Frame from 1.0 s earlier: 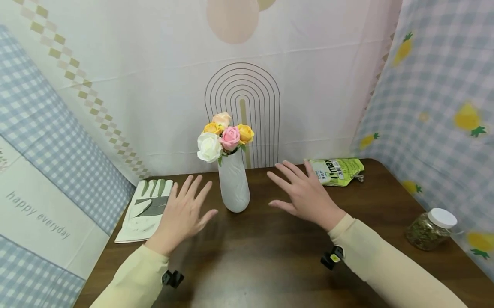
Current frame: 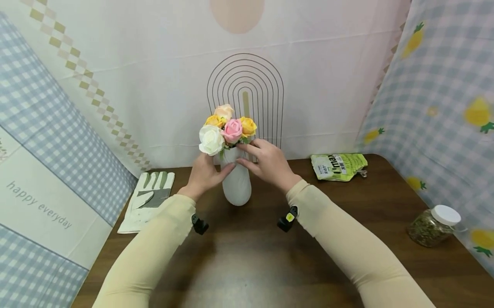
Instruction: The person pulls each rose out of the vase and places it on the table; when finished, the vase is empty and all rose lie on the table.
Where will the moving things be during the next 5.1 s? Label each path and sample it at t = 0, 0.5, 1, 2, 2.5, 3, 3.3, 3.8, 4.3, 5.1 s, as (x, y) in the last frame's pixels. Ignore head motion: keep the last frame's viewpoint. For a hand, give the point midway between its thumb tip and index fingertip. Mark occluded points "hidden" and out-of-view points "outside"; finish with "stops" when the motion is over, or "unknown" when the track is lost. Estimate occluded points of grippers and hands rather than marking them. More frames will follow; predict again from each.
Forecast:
pink rose: (232, 131) (233, 131) (232, 131) (240, 118) (242, 122) (271, 118) (298, 118) (324, 117) (388, 121) (353, 151)
left hand: (230, 152) (230, 157) (232, 163) (232, 163) (233, 163) (233, 163) (233, 163) (232, 162) (232, 163) (232, 175)
right hand: (239, 155) (234, 152) (232, 149) (236, 137) (237, 140) (251, 132) (269, 128) (291, 123) (342, 124) (349, 172)

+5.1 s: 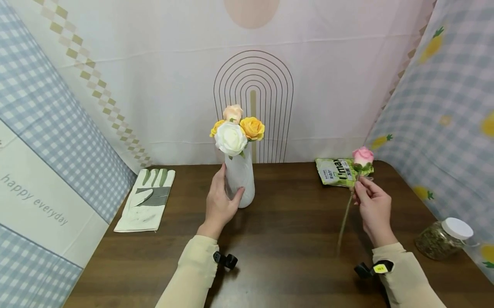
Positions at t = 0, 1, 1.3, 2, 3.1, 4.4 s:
pink rose: (363, 157) (355, 181) (360, 185) (360, 188) (365, 188) (367, 187)
right hand: (358, 179) (365, 205) (367, 208) (369, 209) (371, 207) (261, 158)

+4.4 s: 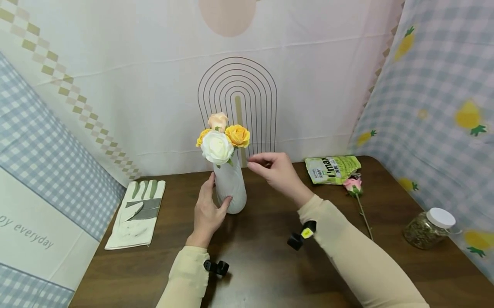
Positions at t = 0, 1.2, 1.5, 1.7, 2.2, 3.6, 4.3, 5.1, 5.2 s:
yellow rose: (238, 136) (235, 135) (239, 128) (238, 134) (241, 129) (268, 122) (304, 114) (365, 143) (357, 147)
right hand: (249, 164) (233, 144) (235, 143) (234, 149) (235, 143) (250, 136) (278, 126) (347, 160) (347, 166)

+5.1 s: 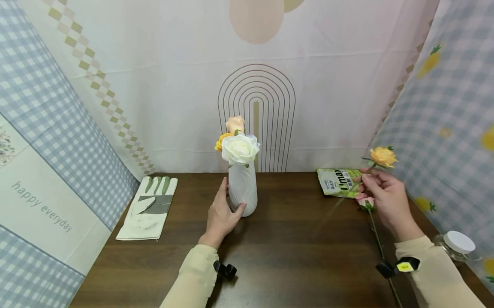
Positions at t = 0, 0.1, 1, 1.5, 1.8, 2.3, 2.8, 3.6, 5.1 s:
yellow rose: (383, 157) (375, 161) (345, 196) (348, 197) (349, 199) (351, 199) stops
white rose: (240, 149) (240, 149) (240, 149) (240, 149) (240, 149) (240, 149) (240, 149) (240, 149) (242, 137)
left hand: (237, 190) (237, 190) (237, 191) (237, 191) (237, 191) (237, 192) (236, 192) (240, 163) (239, 163)
right hand: (362, 174) (362, 180) (354, 215) (357, 215) (356, 216) (358, 216) (357, 208) (279, 180) (239, 153)

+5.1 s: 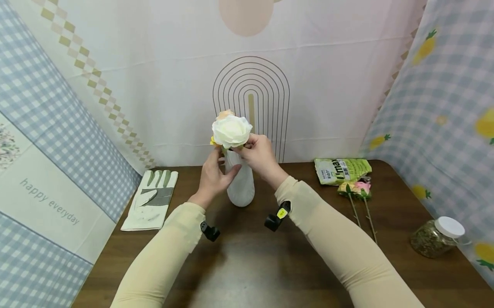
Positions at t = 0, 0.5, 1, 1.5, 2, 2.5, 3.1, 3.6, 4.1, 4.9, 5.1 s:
white rose: (232, 131) (262, 124) (260, 122) (291, 108) (326, 116) (379, 119) (361, 139) (323, 169) (327, 182) (326, 187) (326, 188)
right hand: (234, 146) (245, 132) (249, 137) (266, 122) (295, 121) (341, 124) (341, 154) (330, 184) (329, 200) (334, 205) (334, 206)

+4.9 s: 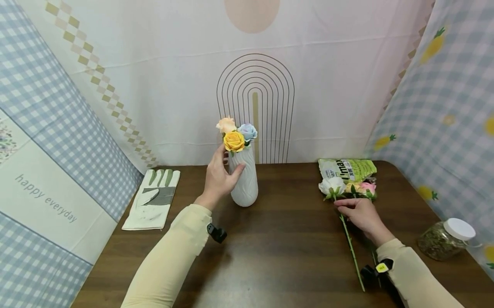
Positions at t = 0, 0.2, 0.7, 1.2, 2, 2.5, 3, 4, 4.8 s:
yellow rose: (234, 142) (234, 142) (234, 142) (234, 142) (234, 142) (236, 141) (239, 136) (262, 123) (297, 124)
right hand: (338, 205) (338, 206) (336, 206) (338, 189) (248, 154) (236, 153) (239, 143) (251, 139) (275, 132)

